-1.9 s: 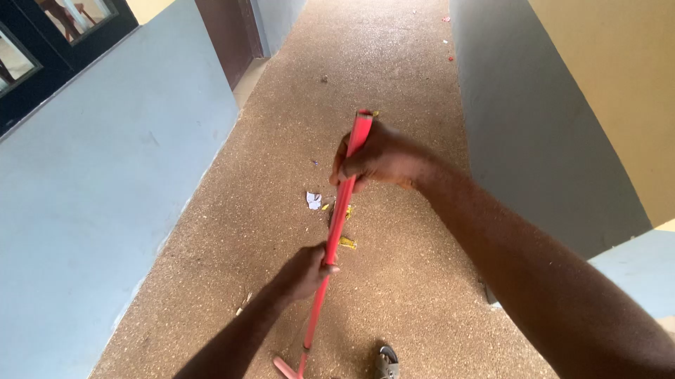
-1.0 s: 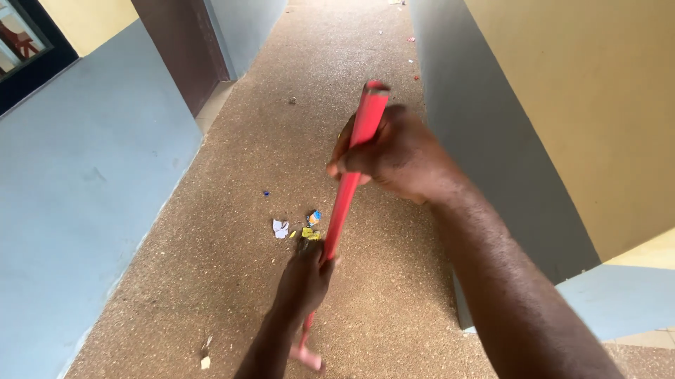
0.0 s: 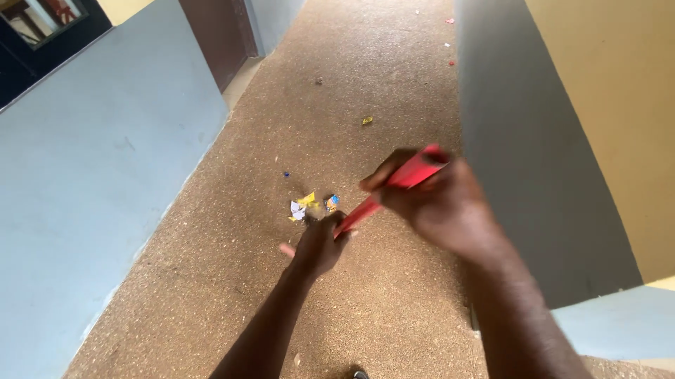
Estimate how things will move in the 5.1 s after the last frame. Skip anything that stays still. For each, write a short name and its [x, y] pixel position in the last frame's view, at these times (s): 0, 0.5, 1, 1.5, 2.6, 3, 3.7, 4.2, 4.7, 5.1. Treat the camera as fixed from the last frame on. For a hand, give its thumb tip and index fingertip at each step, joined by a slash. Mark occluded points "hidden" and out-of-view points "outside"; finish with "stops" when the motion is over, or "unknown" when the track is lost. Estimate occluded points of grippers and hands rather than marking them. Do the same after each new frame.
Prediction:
red broom with pink head: [344, 226] [333, 282] [325, 231] [295, 297] [284, 238] [312, 218] [302, 236] [349, 182] [358, 175] [338, 185]
dark clump of debris: [310, 220] [336, 170] stops
long yellow wrapper: [307, 199] [261, 152] stops
left hand: [352, 232]/[348, 230] [338, 291]/[335, 291] [328, 233]/[326, 229] [295, 311]/[292, 301] [293, 263]/[292, 257] [323, 227]/[326, 219] [302, 257]/[299, 251] [355, 208]/[355, 199] [360, 200]/[363, 195] [343, 199]/[346, 208]
right hand: [377, 191]/[373, 188] [348, 239]/[344, 235] [335, 238]/[325, 233] [311, 243]/[310, 237] [305, 166]/[306, 167] [302, 197]/[301, 196] [334, 164]/[335, 166] [346, 169]/[338, 170] [396, 101]/[395, 96] [336, 139]/[332, 134]

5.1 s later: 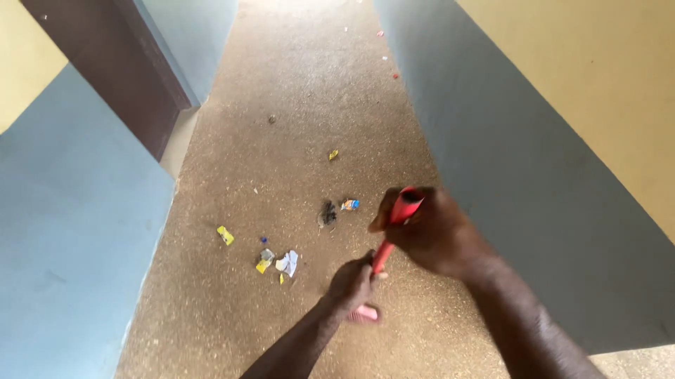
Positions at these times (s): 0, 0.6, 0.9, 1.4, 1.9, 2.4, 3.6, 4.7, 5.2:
red broom with pink head: [379, 263] [268, 251] [277, 293] [321, 216] [263, 257] [300, 192] [333, 182] [349, 180] [282, 224]
dark clump of debris: [329, 213] [329, 213] [329, 213] [329, 213] hidden hidden [326, 202] [330, 189] [331, 185]
yellow and silver wrapper: [265, 261] [265, 261] [265, 261] [265, 261] [265, 261] [270, 201] [270, 184] stops
left hand: [376, 262]/[380, 270] [272, 263]/[272, 250] [286, 311]/[282, 306] [330, 238]/[327, 229] [268, 279]/[264, 271] [307, 205]/[307, 201] [339, 201]/[339, 198] [356, 193]/[356, 195] [282, 247]/[280, 246]
right hand: [382, 231]/[375, 225] [296, 189]/[295, 182] [269, 235]/[274, 236] [301, 207]/[295, 206] [278, 196]/[277, 194] [290, 176]/[284, 176] [328, 158]/[327, 157] [345, 156]/[344, 155] [303, 161]/[306, 161]

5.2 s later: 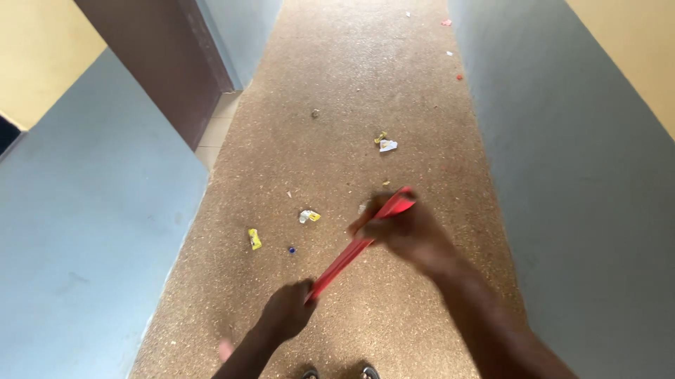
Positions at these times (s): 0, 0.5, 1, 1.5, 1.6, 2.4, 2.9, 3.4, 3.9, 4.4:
red broom with pink head: [319, 286] [340, 275] [325, 256] [281, 314] [322, 290] [284, 244] [278, 234] [328, 168] [283, 185] [316, 138]
yellow and silver wrapper: [309, 217] [309, 217] [309, 217] [303, 195] [302, 191] [303, 160] [343, 118] stops
small blue cap: [291, 249] [291, 249] [291, 249] [291, 249] [291, 249] hidden hidden hidden [359, 120] [341, 111]
left hand: [315, 297]/[312, 294] [340, 284]/[338, 271] [335, 263]/[332, 260] [289, 325]/[285, 325] [330, 299]/[328, 296] [291, 254]/[291, 250] [283, 246]/[280, 245] [337, 181]/[339, 172] [281, 204]/[278, 204] [317, 161]/[318, 165]
right hand: [357, 227]/[361, 227] [362, 241]/[357, 240] [355, 224]/[353, 218] [287, 265]/[287, 261] [329, 241]/[329, 239] [323, 191]/[326, 190] [289, 187]/[286, 188] [313, 152]/[308, 152] [310, 138]/[308, 143] [319, 96]/[317, 100]

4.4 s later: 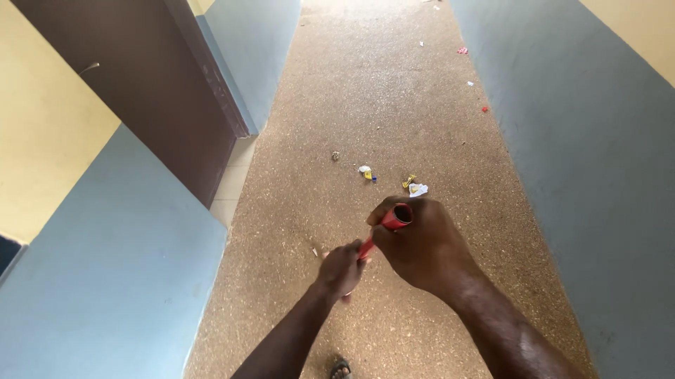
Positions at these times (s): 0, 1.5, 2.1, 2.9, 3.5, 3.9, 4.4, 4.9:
red broom with pink head: [365, 249] [417, 226] [435, 244] [483, 253] [457, 209] [522, 258] [447, 233] [448, 163]
blue and orange wrapper: [436, 270] [436, 270] [436, 270] [436, 270] [430, 201] [421, 173] stops
long yellow wrapper: hidden hidden [409, 222] [380, 163] stops
left hand: [360, 259]/[360, 260] [417, 238]/[413, 227] [419, 257]/[420, 247] [465, 269]/[460, 267] [438, 217]/[437, 207] [508, 283]/[507, 283] [448, 259]/[446, 255] [443, 188]/[446, 188]
right hand: [380, 228]/[376, 229] [461, 161]/[459, 149] [467, 187]/[460, 184] [559, 141]/[549, 127] [502, 190]/[497, 186] [555, 173]/[556, 160] [461, 164]/[468, 163] [486, 108]/[501, 105]

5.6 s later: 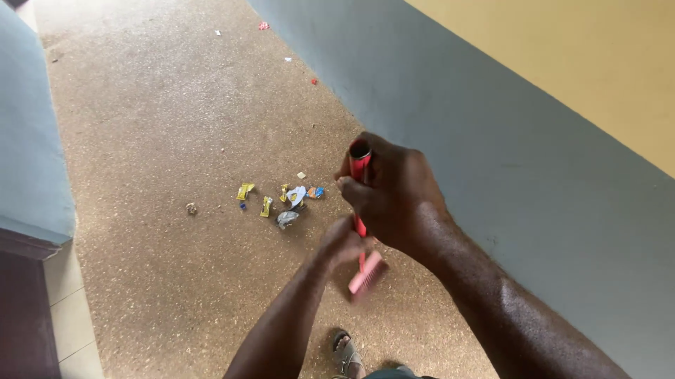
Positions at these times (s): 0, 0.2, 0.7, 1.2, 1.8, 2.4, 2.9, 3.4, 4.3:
red broom with pink head: [361, 227] [344, 211] [444, 251] [488, 315] [435, 259] [440, 312] [395, 249] [542, 321] [442, 254]
left hand: [374, 239]/[373, 234] [352, 217]/[350, 216] [443, 258]/[440, 258] [474, 315]/[476, 313] [421, 253]/[416, 256] [442, 307]/[439, 299] [394, 247]/[387, 243] [531, 334]/[529, 332] [432, 240]/[416, 233]
right hand: [347, 184]/[350, 184] [347, 193]/[353, 190] [468, 171]/[475, 159] [484, 278]/[462, 239] [500, 257]/[475, 237] [420, 282]/[396, 266] [428, 251]/[404, 245] [523, 252]/[509, 237] [490, 254]/[471, 240]

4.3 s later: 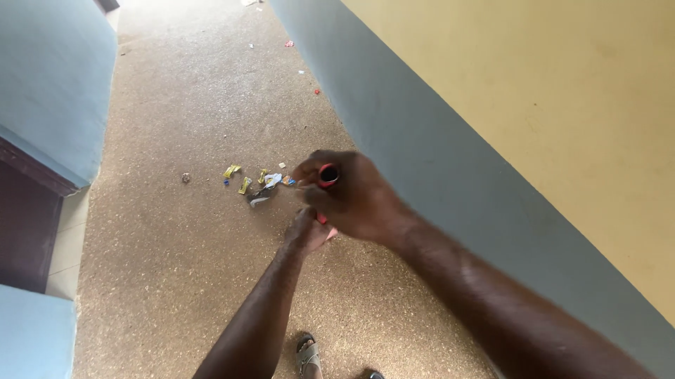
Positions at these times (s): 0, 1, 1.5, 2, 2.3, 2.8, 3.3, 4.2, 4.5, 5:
red broom with pink head: [322, 218] [365, 210] [315, 170] [294, 196] [275, 162] [280, 122] [299, 131] [281, 91] [268, 109] [260, 74]
crumpled white paper: [272, 180] [272, 180] [272, 180] [272, 180] [272, 180] [272, 180] [272, 180] [283, 115] stops
blue and orange wrapper: [289, 180] [289, 180] [289, 180] [289, 180] [289, 180] [289, 180] [289, 180] [306, 117] [292, 96] [261, 46]
yellow and silver wrapper: [232, 171] [232, 171] [232, 171] [232, 171] [232, 171] [232, 171] [232, 171] [232, 171] [232, 171] [231, 56]
small crumpled yellow wrapper: [263, 176] [263, 176] [263, 176] [263, 176] [263, 176] [263, 176] [263, 176] [270, 105] [260, 105] [260, 105]
left hand: [343, 221]/[334, 214] [376, 216]/[379, 209] [323, 190]/[321, 184] [313, 217]/[314, 216] [305, 189]/[303, 182] [298, 152]/[297, 145] [313, 162]/[307, 163] [288, 122]/[284, 124] [277, 140]/[272, 143] [271, 99]/[269, 102]
right hand: [300, 191]/[297, 182] [347, 171]/[349, 172] [317, 113]/[316, 111] [234, 144]/[231, 147] [243, 138]/[237, 141] [256, 27]/[249, 7] [273, 59]/[272, 59] [282, 23]/[283, 26] [264, 41]/[263, 44] [250, 33]/[246, 35]

